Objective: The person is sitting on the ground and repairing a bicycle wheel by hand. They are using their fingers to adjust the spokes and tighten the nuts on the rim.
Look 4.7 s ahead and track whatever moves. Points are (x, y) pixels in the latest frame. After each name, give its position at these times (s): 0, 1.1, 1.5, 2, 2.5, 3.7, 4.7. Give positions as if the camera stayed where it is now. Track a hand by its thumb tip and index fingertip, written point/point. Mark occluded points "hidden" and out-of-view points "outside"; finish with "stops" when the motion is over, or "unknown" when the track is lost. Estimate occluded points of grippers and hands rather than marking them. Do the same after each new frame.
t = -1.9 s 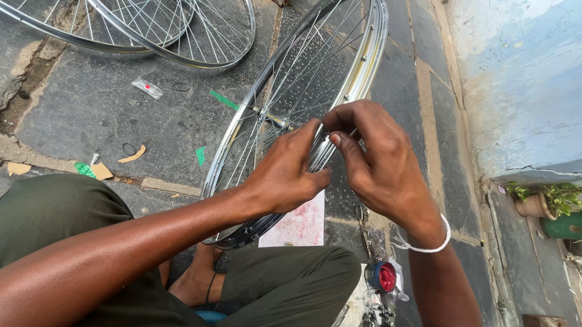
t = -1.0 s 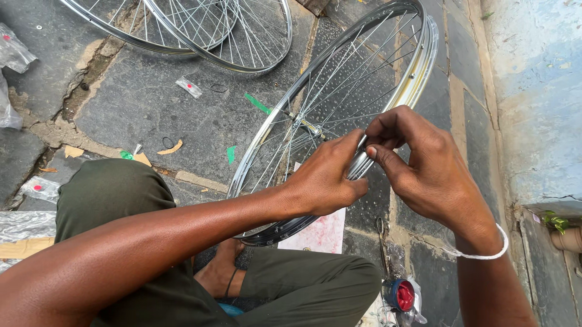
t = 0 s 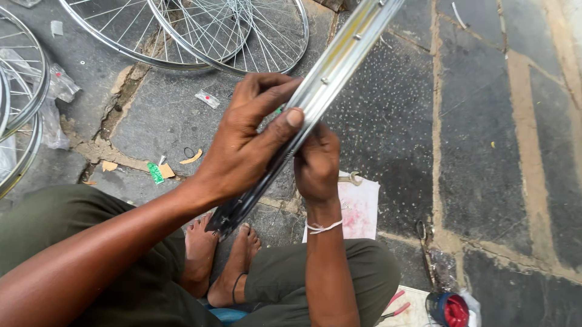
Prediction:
chrome bicycle wheel with loose spokes: (305, 104) (331, 113) (332, 116) (338, 120) (311, 108) (324, 110) (307, 110)
left hand: (294, 122)/(301, 88) (282, 120)/(279, 91) (284, 117)/(277, 87) (286, 120)/(280, 85) (269, 115)/(257, 143) (334, 159)/(335, 111) (316, 131)/(325, 79)
right hand: (305, 127)/(293, 109) (286, 123)/(271, 100) (284, 125)/(261, 117) (287, 131)/(264, 116) (320, 128)/(320, 129) (330, 147)/(327, 132) (335, 224)/(343, 224)

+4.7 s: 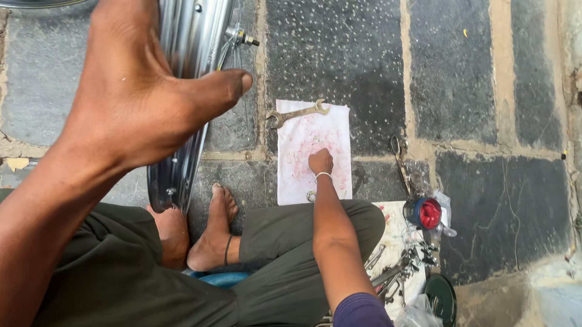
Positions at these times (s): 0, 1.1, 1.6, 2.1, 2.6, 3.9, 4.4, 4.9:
chrome bicycle wheel with loose spokes: (205, 45) (165, 16) (162, 26) (191, 12) (140, 7) (218, 37) (210, 32) (182, 8)
left hand: (234, 78)/outside (264, 85)/(240, 12) (264, 82)/(252, 9) outside/(244, 30) (88, 17)/outside (82, 12)/outside outside (188, 117)/(155, 63)
right hand: (311, 155)/(319, 153) (219, 13)/outside (232, 17)/outside outside (167, 10)/outside (138, 61)/(92, 5) (124, 30)/outside outside

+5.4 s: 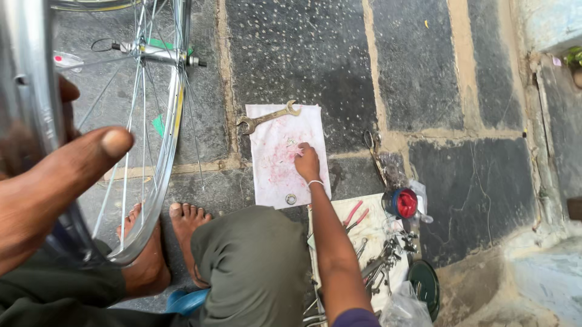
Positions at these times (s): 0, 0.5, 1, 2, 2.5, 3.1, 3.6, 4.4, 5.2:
chrome bicycle wheel with loose spokes: (118, 64) (124, 47) (133, 74) (119, 91) (115, 78) (127, 66) (146, 60) (149, 69) (144, 49)
left hand: (125, 150)/(84, 120) (163, 168)/(100, 80) (204, 165)/(179, 108) (144, 145)/(134, 120) (1, 128)/(16, 76) outside outside (16, 163)/(42, 156) (183, 163)/(132, 122)
right hand: (298, 156)/(300, 148) (277, 150)/(279, 151) (338, 143)/(336, 128) (191, 127)/(182, 107) (78, 136)/(42, 90) (55, 134)/(17, 96) (47, 127)/(28, 100) (138, 133)/(141, 102) (178, 82)/(187, 92)

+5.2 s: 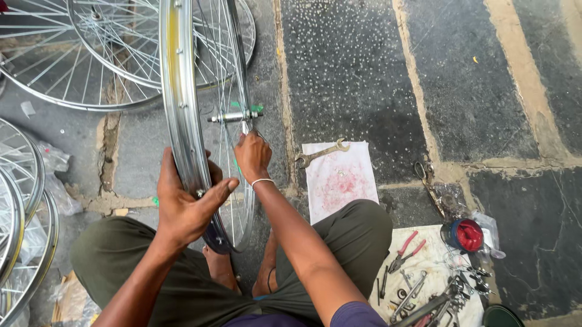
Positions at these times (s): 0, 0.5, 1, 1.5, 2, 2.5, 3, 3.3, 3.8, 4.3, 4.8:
chrome bicycle wheel with loose spokes: (214, 114) (218, 117) (219, 113) (211, 128) (213, 114) (189, 128) (174, 134) (178, 140) (204, 131) (223, 129) (228, 126)
left hand: (231, 180)/(201, 156) (228, 182)/(213, 146) (226, 181)/(205, 144) (198, 224)/(184, 186) (236, 194)/(204, 148) (232, 183)/(212, 146) (236, 183)/(219, 146) (238, 186)/(222, 141) (188, 165)/(185, 145) (155, 153)/(160, 133) (142, 151)/(148, 133)
right hand: (240, 134)/(247, 140) (245, 158)/(243, 150) (348, 119)/(349, 112) (337, 199)/(339, 194) (345, 153)/(341, 149) (206, 158)/(192, 129) (209, 160)/(187, 136) (212, 163)/(188, 138) (218, 162)/(207, 162) (181, 162)/(162, 145) (171, 170)/(160, 148)

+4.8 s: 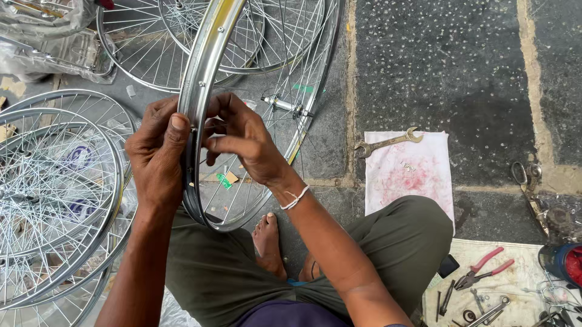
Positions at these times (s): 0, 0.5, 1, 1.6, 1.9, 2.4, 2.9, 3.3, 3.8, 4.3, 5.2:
chrome bicycle wheel with loose spokes: (268, 98) (269, 101) (269, 100) (271, 100) (273, 104) (249, 98) (259, 92) (254, 82) (242, 106) (241, 112) (243, 100)
left hand: (179, 119)/(191, 103) (182, 121)/(192, 104) (183, 120)/(192, 102) (179, 125)/(189, 103) (234, 208)/(212, 150) (255, 130)/(238, 125) (257, 184)/(232, 144) (270, 172)/(249, 130) (270, 167)/(264, 119) (296, 164)/(294, 124) (230, 112)/(235, 88)
right hand: (211, 141)/(202, 118) (211, 134)/(205, 123) (210, 121)/(196, 122) (206, 135)/(201, 118) (216, 135)/(204, 105) (429, 121)/(428, 120) (414, 180)/(418, 176) (403, 181)/(410, 174) (400, 116)/(394, 115) (271, 122)/(263, 105) (273, 108)/(261, 106)

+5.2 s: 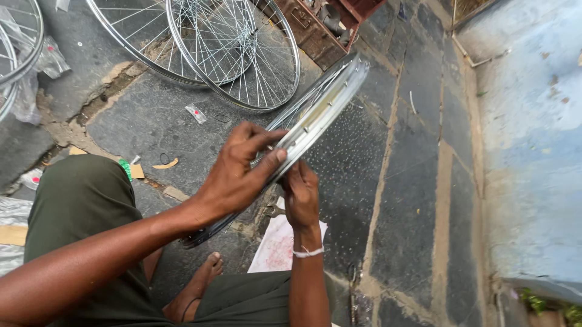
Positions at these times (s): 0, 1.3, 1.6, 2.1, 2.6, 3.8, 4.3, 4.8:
chrome bicycle wheel with loose spokes: (280, 145) (305, 150) (304, 151) (304, 154) (303, 151) (279, 149) (277, 151) (300, 165)
left hand: (283, 156)/(286, 135) (268, 133)/(270, 113) (267, 135)/(266, 110) (265, 138)/(261, 117) (254, 159)/(243, 135) (280, 222)/(277, 185) (283, 214)/(283, 177) (296, 210)/(290, 173)
right hand: (294, 163)/(278, 152) (271, 139)/(260, 128) (270, 138)/(259, 126) (269, 142)/(262, 130) (272, 162)/(278, 149) (266, 189)/(272, 185) (261, 199)/(261, 209) (301, 163)/(304, 155)

